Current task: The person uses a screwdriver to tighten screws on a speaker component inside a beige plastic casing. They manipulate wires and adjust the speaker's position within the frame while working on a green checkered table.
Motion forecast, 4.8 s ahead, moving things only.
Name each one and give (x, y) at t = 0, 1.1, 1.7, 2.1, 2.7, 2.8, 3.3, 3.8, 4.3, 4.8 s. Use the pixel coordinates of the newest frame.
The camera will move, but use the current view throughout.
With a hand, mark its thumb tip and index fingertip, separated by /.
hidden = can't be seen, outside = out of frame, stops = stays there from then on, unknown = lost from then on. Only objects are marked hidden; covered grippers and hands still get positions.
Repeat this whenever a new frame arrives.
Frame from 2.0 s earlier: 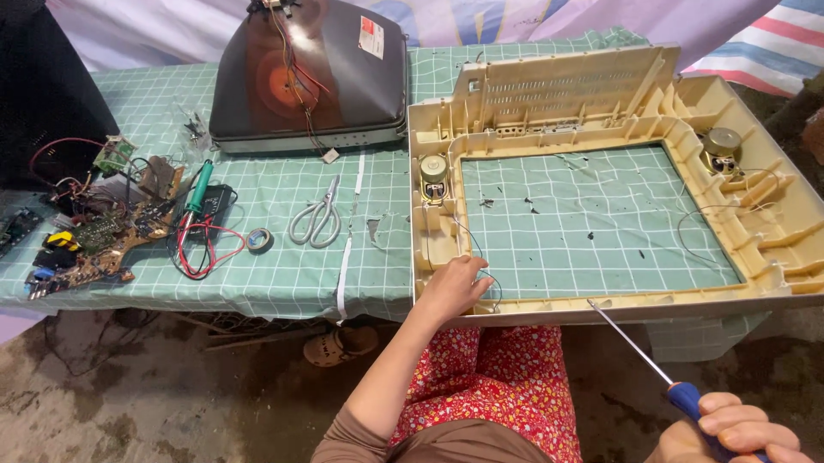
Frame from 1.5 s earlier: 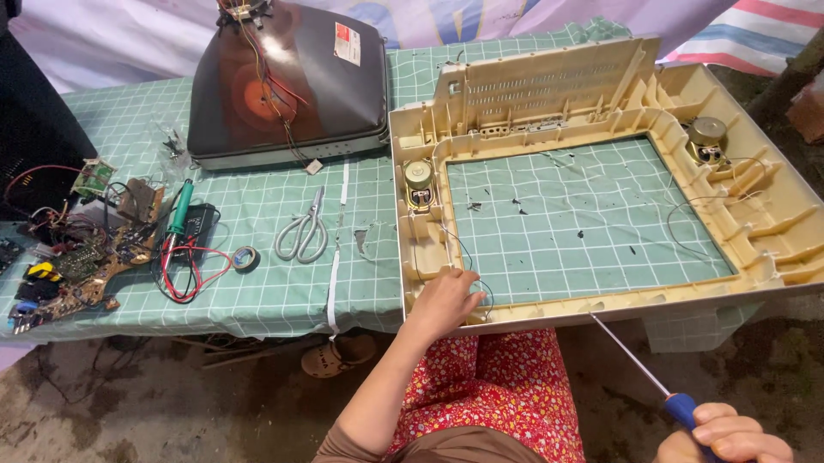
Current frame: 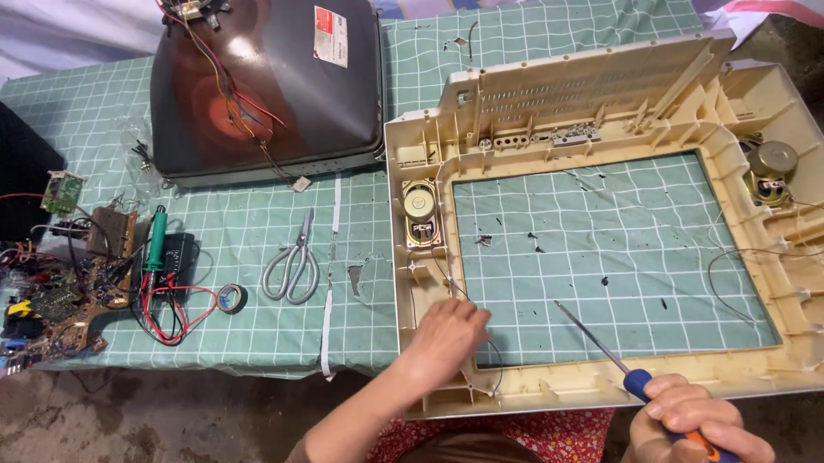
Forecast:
blue and orange screwdriver: (636, 382) (605, 348) (600, 319) (646, 269) (604, 223) (599, 215) (595, 208) (604, 192) (601, 174) (606, 171)
small dark screw: hidden hidden hidden (501, 223) (485, 229) (485, 229) (485, 230) (485, 232) (483, 222) (484, 212)
left hand: (486, 335)/(481, 321) (478, 243)/(481, 243) (462, 250)/(481, 252) (495, 227)/(502, 225) (474, 232)/(481, 222) (473, 231)/(478, 223) (477, 232)/(483, 225) (475, 234)/(482, 228) (476, 223)/(480, 216) (476, 218)/(480, 209)
right hand: (700, 450)/(717, 434) (657, 393)/(669, 384) (647, 362)/(658, 351) (759, 343)/(743, 307) (742, 256)/(721, 235) (728, 242)/(689, 231) (710, 228)/(699, 207) (717, 186)/(708, 166) (692, 135)/(693, 121) (710, 129)/(703, 123)

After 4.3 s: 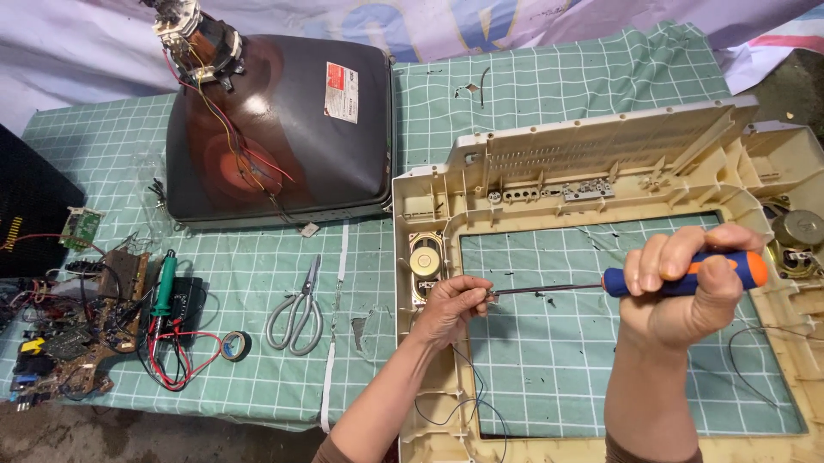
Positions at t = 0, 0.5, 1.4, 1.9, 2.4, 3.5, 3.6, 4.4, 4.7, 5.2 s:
blue and orange screwdriver: (615, 283) (621, 277) (618, 283) (604, 273) (580, 251) (583, 254) (579, 254) (586, 248) (579, 257) (575, 258)
small dark screw: (492, 293) (493, 283) (492, 284) (484, 279) (474, 266) stops
left hand: (484, 294)/(489, 286) (484, 289)/(489, 278) (482, 286)/(491, 283) (475, 281)/(481, 279) (463, 271)/(469, 263) (458, 264)/(470, 260) (458, 265)/(469, 262) stops
right hand: (715, 259)/(716, 242) (735, 254)/(727, 243) (740, 267)/(729, 251) (704, 256)/(699, 239) (602, 234)/(606, 223) (617, 236)/(621, 232) (610, 235)/(614, 232) (622, 224)/(621, 225) (603, 248)/(611, 237) (592, 250)/(598, 240)

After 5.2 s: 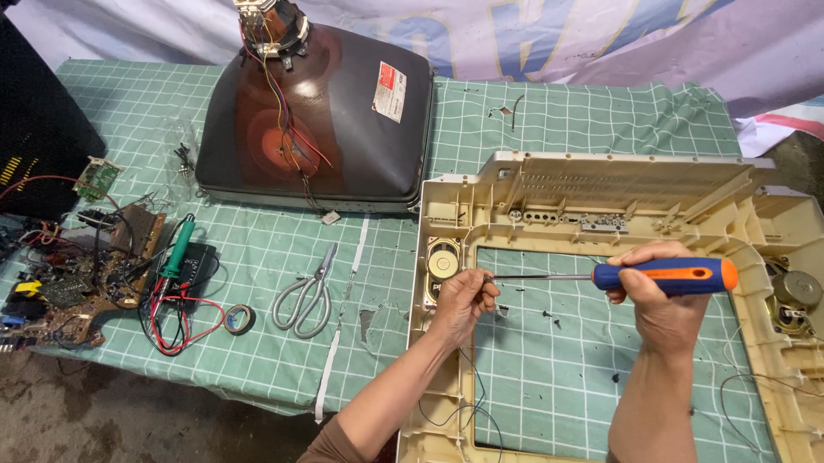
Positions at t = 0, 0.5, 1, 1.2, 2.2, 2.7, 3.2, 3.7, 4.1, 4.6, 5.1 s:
blue and orange screwdriver: (606, 277) (606, 266) (593, 259) (569, 250) (557, 260) (526, 224) (506, 216) (501, 221) (494, 229) (486, 209) (474, 210)
small dark screw: (492, 277) (490, 266) (475, 259) (455, 254) (461, 262) (444, 236) (434, 233) (432, 236) hidden hidden hidden
left hand: (481, 274)/(492, 276) (474, 263)/(489, 264) (438, 235)/(443, 226) (440, 241)/(446, 229) (439, 241)/(444, 234) (441, 241)/(443, 233) (436, 242)/(437, 234) stops
right hand: (625, 271)/(631, 263) (632, 249)/(635, 251) (620, 244)/(622, 245) (593, 234)/(596, 236) (575, 243)/(586, 246) (536, 202)/(545, 204) (515, 196)/(523, 199) (505, 206)/(515, 204) (492, 226)/(503, 216) (483, 201)/(504, 182) (466, 210)/(482, 192)

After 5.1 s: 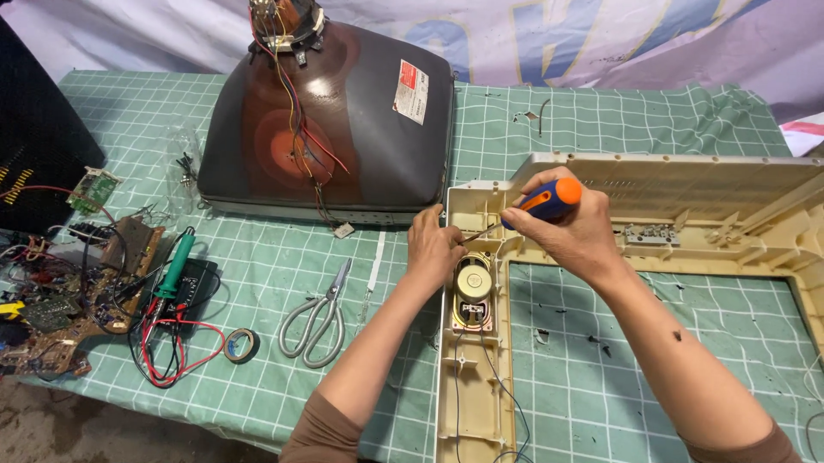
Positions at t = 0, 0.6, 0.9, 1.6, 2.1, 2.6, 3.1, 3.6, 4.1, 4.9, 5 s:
blue and orange screwdriver: (518, 213) (507, 209) (510, 211) (507, 217) (520, 233) stops
right hand: (508, 214)/(527, 192) (485, 214)/(500, 191) (488, 216)/(502, 195) (486, 224)/(501, 204) (502, 237)/(518, 218) stops

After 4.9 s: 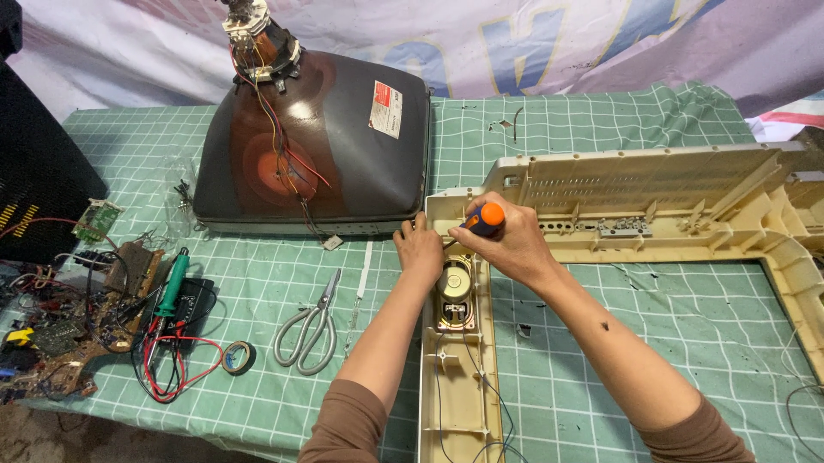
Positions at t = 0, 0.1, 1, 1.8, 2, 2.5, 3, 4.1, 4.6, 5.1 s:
blue and orange screwdriver: (474, 224) (473, 222) (469, 223) (475, 220) (476, 219) (450, 237) (463, 235) outside outside outside
left hand: (436, 247)/(432, 244) (436, 249)/(432, 245) (437, 245)/(433, 245) (419, 240)/(417, 234) (428, 240)/(423, 225) (427, 248)/(428, 227) (428, 244)/(428, 226) (437, 401)/(417, 358) (436, 429)/(446, 382) outside/(490, 458)
right hand: (456, 230)/(468, 210) (456, 229)/(468, 210) (449, 234)/(462, 215) (456, 223)/(469, 206) (458, 225)/(470, 207) (437, 245)/(444, 229) (454, 244)/(462, 225) outside outside outside

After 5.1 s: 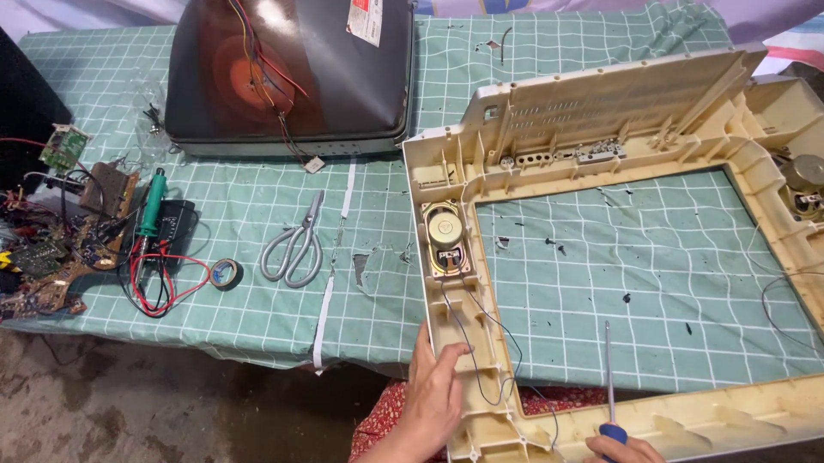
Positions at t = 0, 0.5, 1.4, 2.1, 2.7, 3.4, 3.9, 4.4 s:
blue and orange screwdriver: (613, 430) (557, 362) (439, 220) (428, 206) (427, 200) (425, 215) (435, 205) (424, 217)
beige plastic TV casing with speakers: (601, 168) (595, 156) (579, 143) stops
left hand: (450, 379)/(472, 352) (432, 337)/(426, 307) (432, 285)/(440, 266) stops

